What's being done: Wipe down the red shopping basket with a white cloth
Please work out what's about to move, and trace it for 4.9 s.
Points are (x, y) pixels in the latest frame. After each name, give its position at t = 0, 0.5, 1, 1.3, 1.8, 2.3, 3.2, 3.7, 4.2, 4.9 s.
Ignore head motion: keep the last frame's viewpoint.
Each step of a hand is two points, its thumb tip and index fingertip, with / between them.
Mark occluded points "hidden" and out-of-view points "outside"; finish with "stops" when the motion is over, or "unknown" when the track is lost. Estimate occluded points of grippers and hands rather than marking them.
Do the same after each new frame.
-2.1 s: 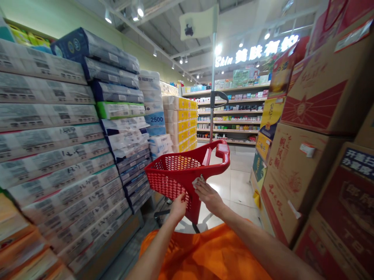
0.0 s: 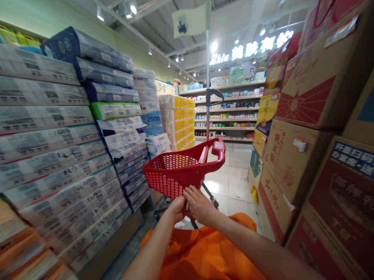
white cloth: (193, 183) (195, 176) (195, 186) (196, 166) (198, 165) (195, 173) (193, 175) (215, 156) (221, 160) (202, 169)
red shopping basket cart: (182, 172) (182, 172) (182, 172) (182, 172) (182, 172) (182, 172) (182, 172) (186, 168) (197, 177) (193, 174)
left hand: (192, 195)/(196, 193) (187, 196)/(187, 194) (186, 203)/(187, 192) (185, 200)/(186, 187) (186, 200)/(187, 187) (185, 200)/(186, 186) (181, 194)/(182, 180) (193, 178)/(192, 164) (190, 190)/(191, 173) (171, 204)/(168, 184)
right hand: (189, 209)/(183, 196) (196, 189)/(193, 187) (195, 197)/(195, 198) (196, 180)/(193, 180) (197, 179)/(194, 178) (196, 185)/(194, 185) (192, 183)/(191, 183) (217, 164)/(210, 161) (224, 165)/(218, 161) (205, 173)/(202, 173)

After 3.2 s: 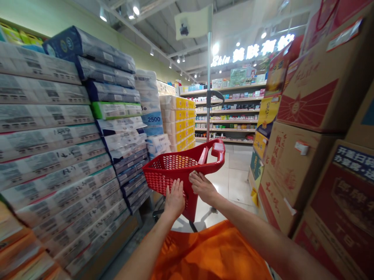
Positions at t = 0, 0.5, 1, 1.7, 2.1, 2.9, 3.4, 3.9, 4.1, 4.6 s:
white cloth: (193, 176) (215, 158) (222, 161) (202, 170) (210, 166) (224, 156) (200, 169) (189, 175) (197, 170) (182, 182)
red shopping basket cart: (182, 173) (186, 170) (197, 178) (194, 176) (200, 181) (192, 180) (189, 181) stops
left hand: (180, 195)/(182, 181) (192, 179)/(192, 165) (190, 191)/(191, 174) (170, 205)/(167, 185) (169, 211)/(167, 189) (158, 211)/(160, 188) (158, 210)/(159, 188) (152, 212)/(151, 192) (151, 214)/(148, 193) (156, 214)/(151, 194)
right hand: (192, 184)/(191, 184) (217, 166)/(211, 162) (224, 166)/(219, 163) (205, 174)/(202, 174) unknown

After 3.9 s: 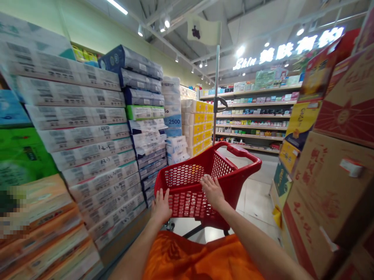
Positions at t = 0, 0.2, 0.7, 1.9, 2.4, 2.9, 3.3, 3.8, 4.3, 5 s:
white cloth: (205, 179) (213, 176) (197, 185) (162, 199) (160, 195) (161, 193) (167, 189) (179, 186) (198, 183) (174, 186)
red shopping basket cart: (205, 187) (205, 187) (205, 187) (207, 194) (206, 191) (204, 189) stops
left hand: (167, 210)/(167, 190) (165, 210)/(165, 190) (171, 212)/(167, 191) (160, 205)/(164, 195) (158, 201)/(161, 192) (159, 197)/(162, 189) (168, 194)/(169, 186) (180, 192)/(182, 183) (197, 189)/(199, 180) (174, 192)/(177, 183)
right hand: (206, 185)/(201, 180) (209, 183)/(206, 177) (199, 187)/(196, 183) (204, 191)/(202, 188) (207, 190)/(204, 190) (213, 185)/(211, 184) (220, 183)/(216, 179) (231, 180)/(227, 173) (246, 179)/(242, 167) (244, 180)/(241, 169)

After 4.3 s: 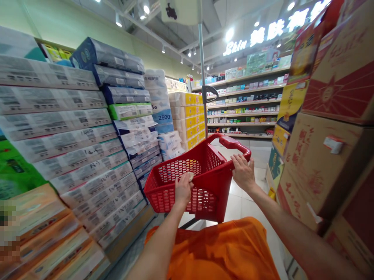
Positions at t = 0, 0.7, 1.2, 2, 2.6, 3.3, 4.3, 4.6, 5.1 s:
white cloth: (190, 177) (167, 182) (157, 192) (147, 211) (160, 208) (160, 197) (186, 187) (196, 191) (206, 176)
left hand: (189, 182)/(192, 174) (167, 188)/(170, 179) (154, 203)/(158, 193) (146, 213)/(148, 209) (166, 212)/(165, 211) (153, 212)/(155, 207) (176, 211)/(177, 195) (183, 209)/(185, 193) (195, 202)/(197, 187)
right hand: (235, 168)/(231, 156) (234, 168)/(230, 158) (222, 172)/(218, 164) (156, 209)/(152, 204) (164, 207)/(158, 202) (161, 208)/(156, 205) (189, 198)/(182, 192) (197, 201)/(191, 195) (210, 188)/(204, 181)

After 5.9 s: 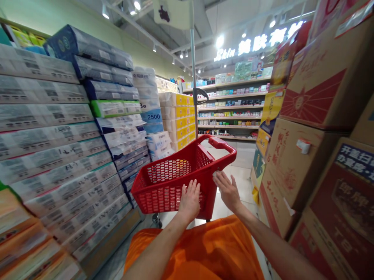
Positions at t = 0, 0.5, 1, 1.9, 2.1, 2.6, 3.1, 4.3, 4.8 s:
white cloth: (216, 176) (214, 164) (194, 170) (159, 187) (161, 195) (140, 206) (143, 190) (197, 167) (194, 169)
left hand: (196, 200)/(199, 183) (189, 197)/(192, 181) (180, 199)/(183, 183) (149, 214)/(153, 196) (146, 217)/(150, 199) (128, 226)/(131, 207) (132, 213)/(135, 197) (161, 202)/(164, 184) (164, 201)/(164, 184)
right hand: (221, 183)/(213, 175) (220, 177)/(212, 167) (200, 181)/(192, 174) (163, 199)/(156, 192) (161, 204)/(154, 199) (139, 216)/(134, 212) (146, 203)/(140, 198) (200, 172)/(193, 168) (198, 175)/(192, 169)

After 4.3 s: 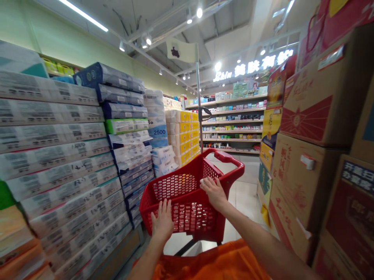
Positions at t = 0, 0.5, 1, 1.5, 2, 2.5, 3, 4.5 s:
white cloth: (203, 183) (201, 184) (198, 186) (192, 189) (187, 191) (190, 189) (194, 186) (177, 197)
left hand: (166, 222)/(169, 201) (170, 220)/(170, 201) (172, 221)/(172, 200) (175, 221)/(174, 201) (172, 220)/(171, 203) (168, 224)/(167, 204) (167, 224)/(167, 204) (163, 226)/(162, 206)
right hand: (207, 188)/(200, 183) (205, 192)/(198, 185) (202, 195)/(195, 187) (197, 196)/(190, 190) (192, 200)/(185, 192) (194, 197)/(186, 189) (198, 195)/(191, 186) (183, 205)/(175, 198)

